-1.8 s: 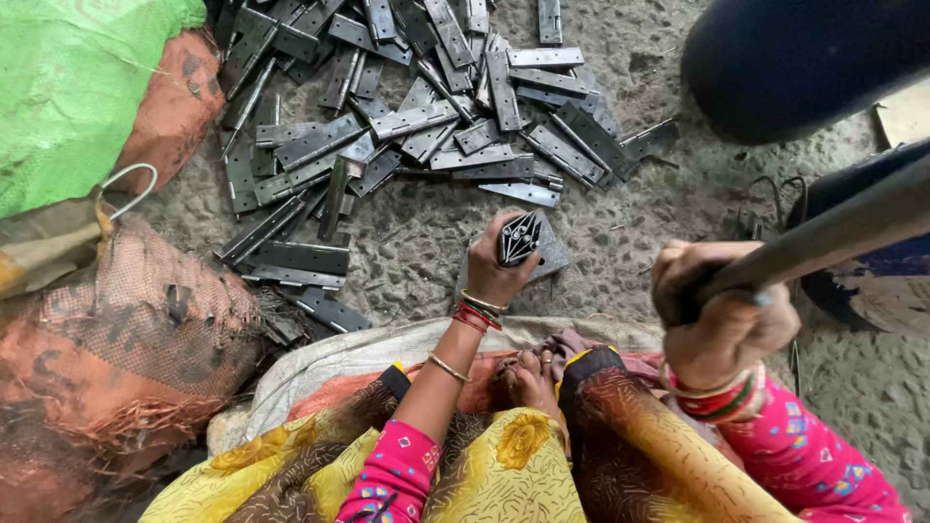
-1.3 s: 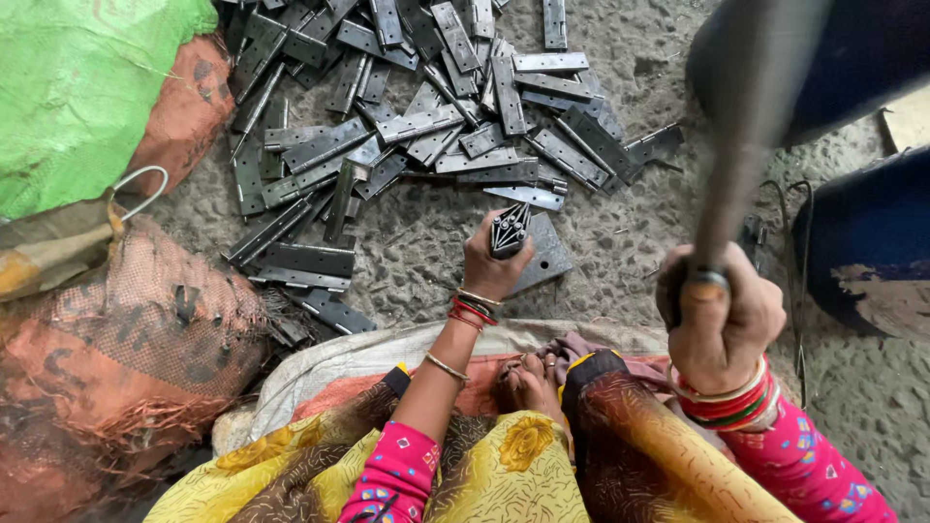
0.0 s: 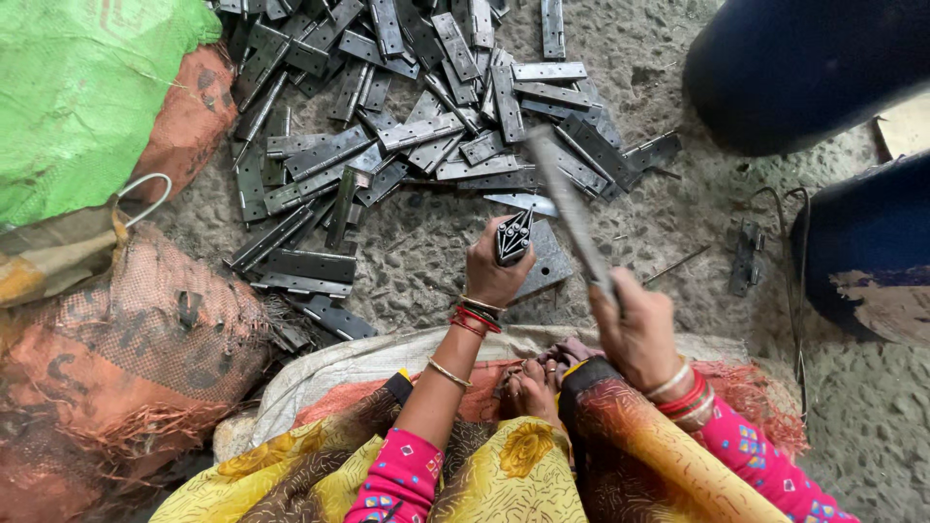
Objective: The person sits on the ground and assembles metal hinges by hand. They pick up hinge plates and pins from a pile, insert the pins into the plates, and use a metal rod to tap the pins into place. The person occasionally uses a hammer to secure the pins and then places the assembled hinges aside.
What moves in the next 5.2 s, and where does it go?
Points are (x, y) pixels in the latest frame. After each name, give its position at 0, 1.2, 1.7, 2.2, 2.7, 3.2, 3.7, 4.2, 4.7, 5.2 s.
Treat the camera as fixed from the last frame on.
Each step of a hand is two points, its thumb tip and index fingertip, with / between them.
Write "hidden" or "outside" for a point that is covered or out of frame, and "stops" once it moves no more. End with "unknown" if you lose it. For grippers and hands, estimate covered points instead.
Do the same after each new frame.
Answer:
bunch of folded metal hinges: (513, 238) (504, 243) (484, 243) (565, 267) outside hidden hidden hidden hidden hidden
metal rod: (575, 218) (558, 238) (594, 239) (604, 234) stops
steel hinge leaf: (520, 203) (520, 203) (520, 203) (520, 203) (520, 203) (520, 203) (525, 208) (487, 223) (510, 229) (500, 233)
steel hinge leaf: (745, 259) (745, 259) (745, 259) (745, 259) (745, 259) (745, 259) (745, 259) (745, 259) (752, 255) (672, 243)
left hand: (532, 242)/(515, 218) (526, 244)/(507, 223) (499, 234)/(489, 225) (558, 233)/(571, 234) (522, 209)/(532, 204) (483, 202)/(488, 195) (492, 213)/(496, 207) (500, 219)/(505, 217) (523, 224)/(528, 224) (516, 234)/(523, 233)
right hand: (597, 287)/(601, 292) (593, 275)/(594, 307) (601, 280)/(620, 268) (585, 296)/(571, 282) outside (551, 221)/(558, 208) (551, 218)/(555, 212) (629, 244)/(652, 236) (750, 268)/(773, 275) (720, 249)/(705, 248)

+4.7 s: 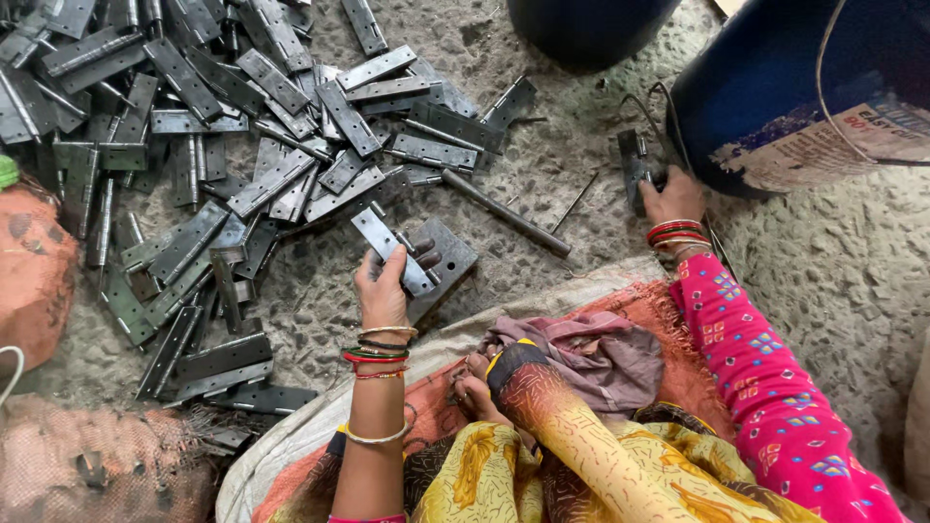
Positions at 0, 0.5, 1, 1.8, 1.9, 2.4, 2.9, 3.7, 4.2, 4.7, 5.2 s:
steel hinge leaf: (394, 251) (379, 264) (296, 373) (282, 376) (287, 374) (297, 366) (277, 357) (292, 360) (292, 364) (301, 365) (304, 373)
steel hinge leaf: (635, 170) (536, 205) (446, 273) (316, 362) (319, 363) (323, 363) (306, 359) (324, 371) (330, 362) (335, 363) (340, 372)
left hand: (397, 246)/(404, 242) (385, 264)/(395, 258) (292, 379)/(300, 367) (269, 408)/(275, 384) (272, 404)/(278, 384) (282, 398)/(279, 378) (270, 394)/(264, 378) (284, 408)/(295, 382) (293, 407)/(291, 379) (296, 412)/(299, 386) (303, 420)/(287, 400)
right hand: (638, 183)/(660, 180) (580, 193)/(571, 196) (485, 250)/(472, 249) (275, 336)/(278, 328) (273, 334)/(279, 327) (269, 338)/(271, 325) (317, 390)/(316, 373) (334, 409)/(325, 393) (342, 396)/(333, 380) (348, 390)/(340, 376) (350, 401)/(342, 389)

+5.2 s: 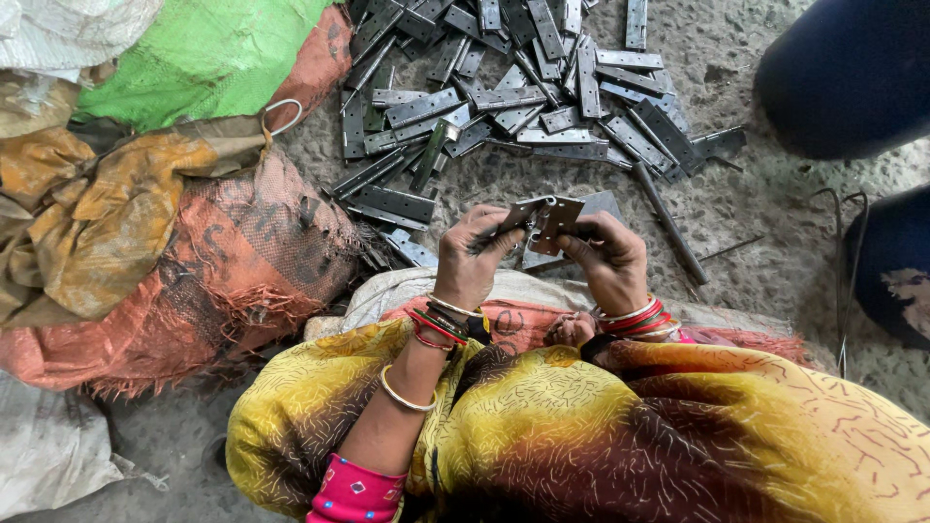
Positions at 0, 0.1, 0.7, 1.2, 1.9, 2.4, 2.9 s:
steel hinge leaf: (519, 216) (517, 215) (512, 227) (508, 218) (486, 231) (479, 230) (479, 236)
steel hinge leaf: (557, 224) (555, 224) (575, 225) (550, 221) (549, 230) (499, 250) (489, 242)
left hand: (522, 235)/(519, 216) (521, 234)/(515, 216) (522, 230)/(518, 209) (511, 227)/(502, 219) (482, 223)/(484, 222) (496, 222)/(475, 224) (478, 215)/(454, 235)
right hand: (560, 244)/(564, 230) (559, 242)/(565, 230) (563, 237)/(568, 222) (559, 237)/(562, 230) (565, 227)/(566, 228) (517, 190)/(532, 184) (454, 136)/(463, 117)

